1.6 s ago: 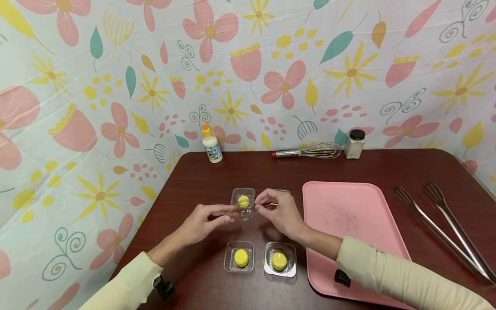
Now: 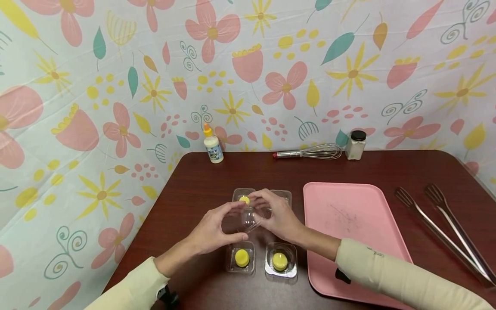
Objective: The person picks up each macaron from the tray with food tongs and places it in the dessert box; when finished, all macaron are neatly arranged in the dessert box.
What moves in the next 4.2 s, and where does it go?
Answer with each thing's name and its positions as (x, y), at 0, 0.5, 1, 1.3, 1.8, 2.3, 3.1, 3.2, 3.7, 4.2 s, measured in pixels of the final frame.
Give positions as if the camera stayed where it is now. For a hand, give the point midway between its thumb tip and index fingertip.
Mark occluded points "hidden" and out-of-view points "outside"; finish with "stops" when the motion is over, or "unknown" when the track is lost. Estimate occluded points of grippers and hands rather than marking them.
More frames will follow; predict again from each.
clear plastic dome lid: (247, 220) (246, 222) (243, 238) (242, 250) (241, 256) (241, 256) (239, 249) stops
left hand: (255, 220) (250, 224) (247, 239) (247, 251) (247, 260) (247, 259) (245, 249) (247, 250) stops
right hand: (259, 207) (256, 218) (254, 236) (254, 249) (253, 257) (253, 259) (279, 254) (284, 258) (285, 258) (283, 255)

